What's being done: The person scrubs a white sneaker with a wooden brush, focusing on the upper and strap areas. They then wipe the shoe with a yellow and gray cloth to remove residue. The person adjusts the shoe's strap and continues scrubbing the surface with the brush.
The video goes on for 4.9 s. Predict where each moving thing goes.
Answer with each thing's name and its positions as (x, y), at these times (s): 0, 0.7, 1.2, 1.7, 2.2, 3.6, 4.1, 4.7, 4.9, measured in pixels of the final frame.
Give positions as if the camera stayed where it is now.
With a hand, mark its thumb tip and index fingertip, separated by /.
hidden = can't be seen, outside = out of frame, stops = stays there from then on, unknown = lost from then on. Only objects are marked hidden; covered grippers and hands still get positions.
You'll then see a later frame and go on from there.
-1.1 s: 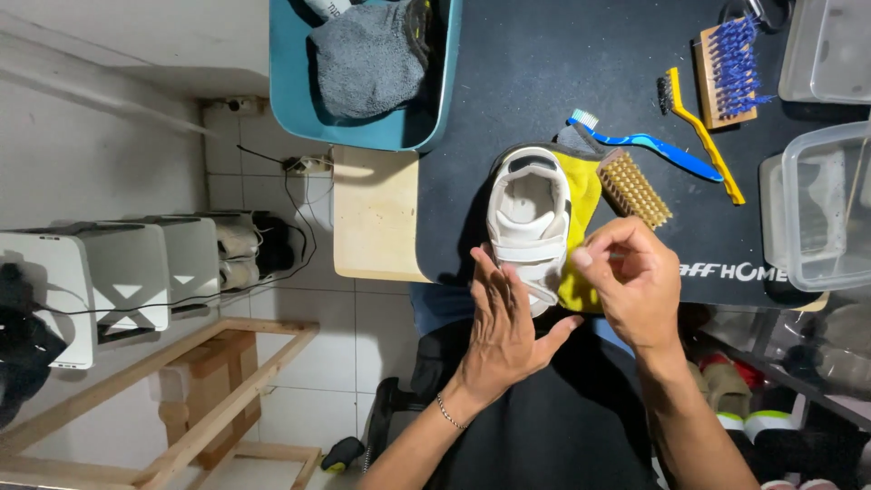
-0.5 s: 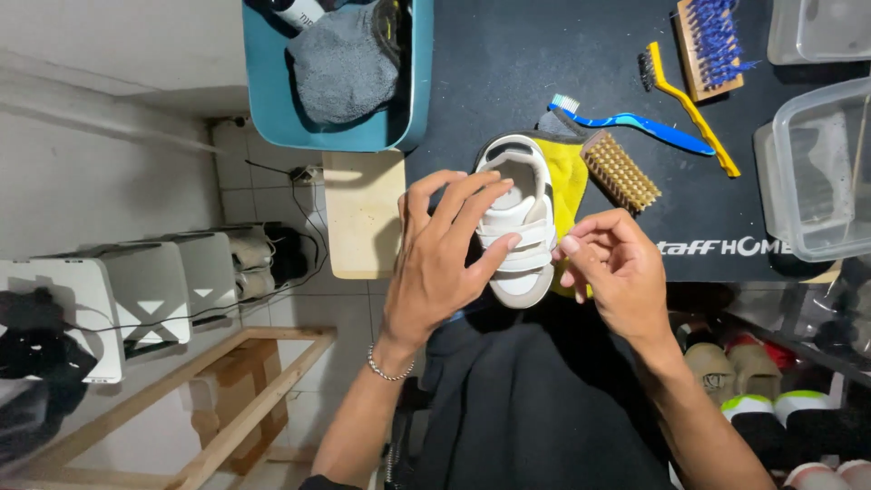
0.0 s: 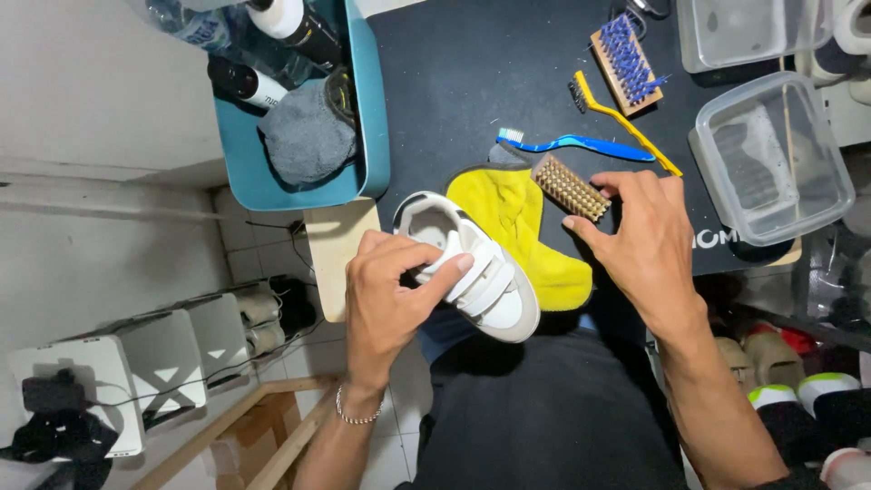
white sneaker with velcro straps: (470, 269) (510, 263) (514, 264) (512, 266) (507, 253) (510, 238) (510, 237) (519, 250) (502, 245)
wooden brush with yellow bristles: (572, 188) (759, 189) (778, 172) (863, 170) (655, 262) (530, 288) (532, 267) (567, 284) (548, 237)
left hand: (467, 262)/(445, 274) (491, 294)/(485, 271) (496, 298)/(494, 272) (504, 293)/(503, 262) (504, 283)/(515, 264) (507, 270)/(507, 287) (508, 276)/(508, 292) (543, 280)/(524, 279) (530, 256)/(514, 278)
right hand: (568, 228)/(602, 178) (787, 184)/(818, 131) (759, 184)/(819, 131) (825, 176)/outside (654, 264)/(692, 205) (524, 292)/(532, 252) (525, 275)/(529, 236) (562, 276)/(570, 236) (541, 233)/(548, 190)

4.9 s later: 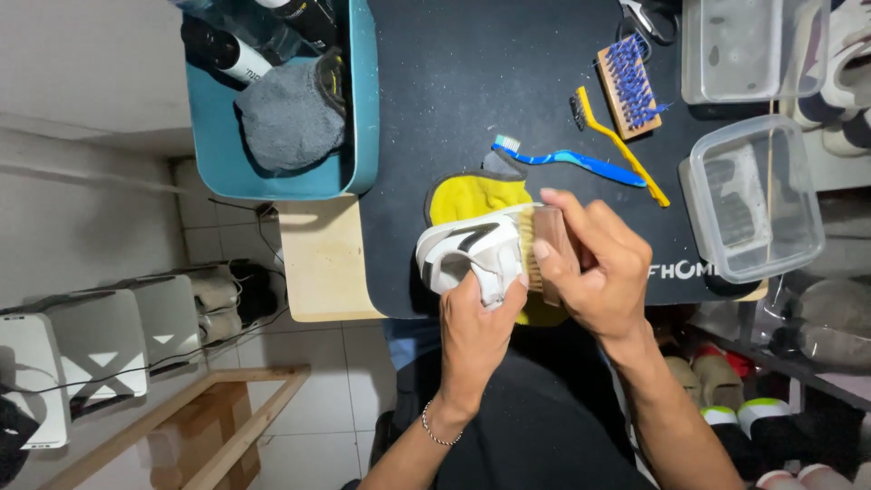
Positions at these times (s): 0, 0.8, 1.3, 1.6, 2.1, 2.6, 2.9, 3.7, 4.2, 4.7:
white sneaker with velcro straps: (493, 253) (493, 250) (493, 256) (504, 252) (507, 253) (499, 258) (505, 256) (495, 268) (505, 262) (522, 257)
wooden brush with yellow bristles: (544, 252) (536, 253) (537, 250) (549, 298) (555, 288) (552, 254) (541, 316) (558, 226) (553, 271) (547, 291)
left hand: (521, 268)/(502, 289) (519, 286)/(496, 314) (520, 287)/(499, 310) (525, 286)/(512, 293) (525, 292)/(511, 303) (534, 292)/(512, 317) (519, 288)/(511, 296) (520, 282)/(493, 316) (526, 289)/(511, 319) (521, 283)/(515, 308)
right hand: (537, 247)/(549, 202) (533, 250)/(538, 210) (532, 241)/(538, 199) (544, 292)/(552, 251) (550, 286)/(558, 248) (549, 253)/(553, 214) (536, 317)/(539, 277) (559, 204)/(568, 153) (551, 263)/(555, 223) (543, 286)/(545, 244)

